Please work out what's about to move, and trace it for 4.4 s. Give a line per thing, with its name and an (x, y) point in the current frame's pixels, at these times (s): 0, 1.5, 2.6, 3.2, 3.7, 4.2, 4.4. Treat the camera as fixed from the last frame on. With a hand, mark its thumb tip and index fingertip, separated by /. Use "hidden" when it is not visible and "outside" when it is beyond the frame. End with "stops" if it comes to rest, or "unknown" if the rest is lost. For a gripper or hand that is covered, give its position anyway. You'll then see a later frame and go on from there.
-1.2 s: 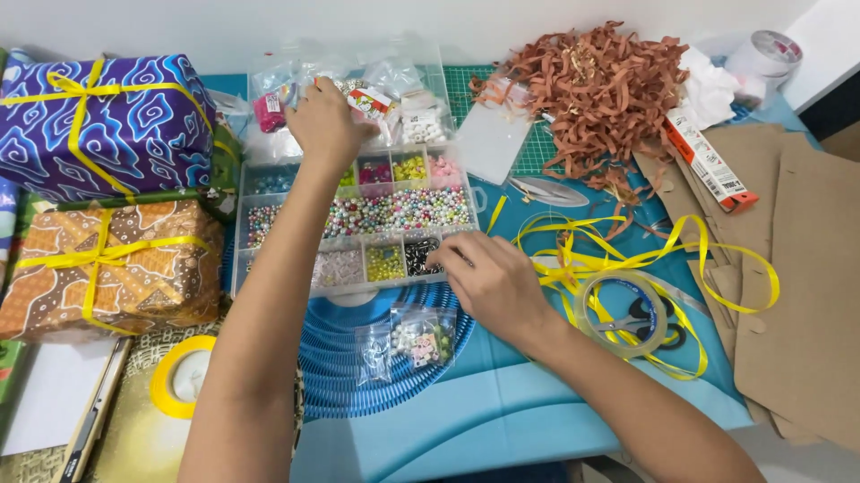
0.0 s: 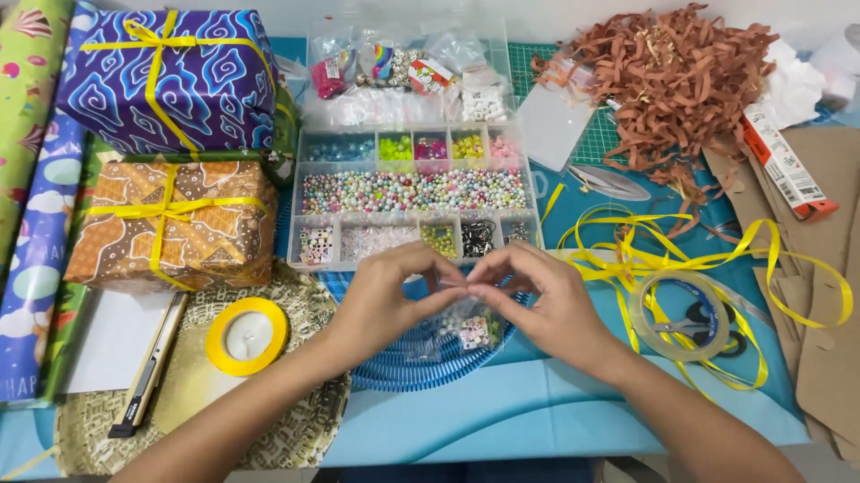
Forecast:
small empty clear zip bag: (464, 286) (457, 287) (458, 293) (462, 280) (434, 300) stops
left hand: (464, 294)/(464, 282) (451, 274)/(454, 277) (372, 103)/(359, 97) (442, 299)/(436, 290) (428, 304)/(432, 301) stops
right hand: (475, 291)/(472, 273) (474, 293)/(471, 266) (461, 299)/(456, 292) (495, 262)/(488, 253) (453, 301)/(440, 294) (453, 306)/(449, 291) (452, 306)/(446, 298)

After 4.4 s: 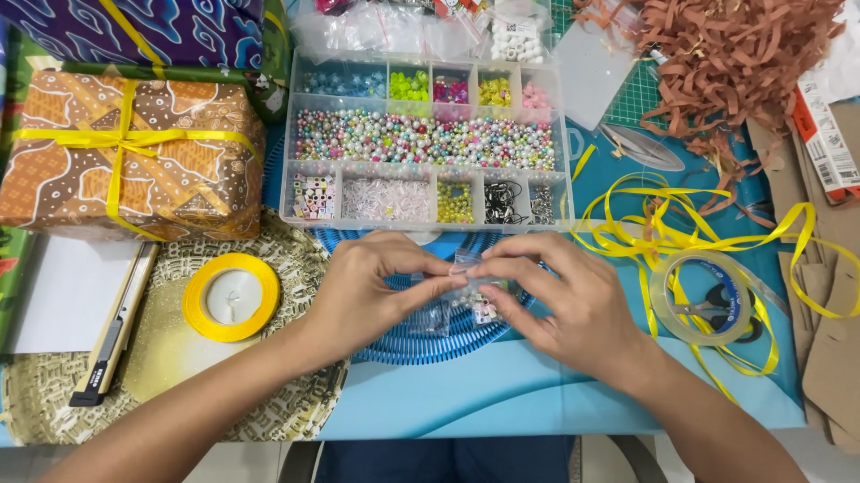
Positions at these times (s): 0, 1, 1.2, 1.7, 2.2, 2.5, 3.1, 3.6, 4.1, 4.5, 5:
small empty clear zip bag: (466, 274) (460, 305) (463, 297) (467, 291) (464, 300) (460, 293) (450, 297) (449, 269) stops
left hand: (456, 280)/(461, 272) (464, 339)/(488, 303) (465, 333)/(486, 296) (466, 332)/(487, 280) (460, 319)/(490, 276) (453, 317)/(487, 277) (446, 313)/(484, 276) (438, 278)/(475, 254) (437, 275)/(472, 248) stops
right hand: (485, 282)/(479, 272) (476, 337)/(461, 321) (481, 320)/(475, 313) (477, 312)/(476, 301) (519, 141)/(506, 142) (467, 81)/(456, 82) (457, 105)/(453, 104) (459, 95)/(459, 89) (437, 99)/(438, 93) (439, 112)/(442, 91) (436, 105)/(441, 99)

